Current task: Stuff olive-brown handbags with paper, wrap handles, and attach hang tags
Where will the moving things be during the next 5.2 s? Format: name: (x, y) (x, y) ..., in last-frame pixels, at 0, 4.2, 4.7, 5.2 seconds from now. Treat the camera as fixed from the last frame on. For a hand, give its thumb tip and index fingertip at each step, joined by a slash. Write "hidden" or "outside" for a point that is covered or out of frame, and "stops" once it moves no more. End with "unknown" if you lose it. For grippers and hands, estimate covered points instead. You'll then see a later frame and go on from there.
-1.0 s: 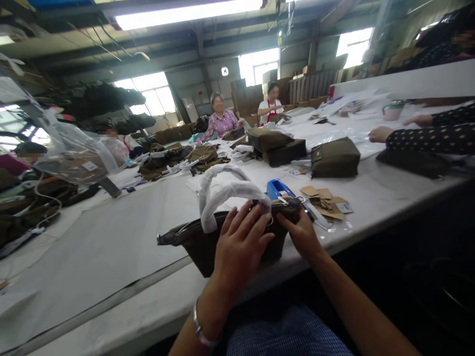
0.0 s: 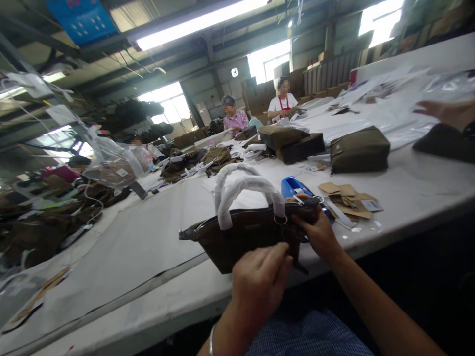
olive-brown handbag with white-wrapped handles: (249, 238) (257, 251) (259, 245) (262, 238)
left hand: (277, 256)/(280, 242) (233, 264)/(224, 255) unknown
right hand: (290, 215)/(295, 195) (278, 231)/(272, 237) unknown

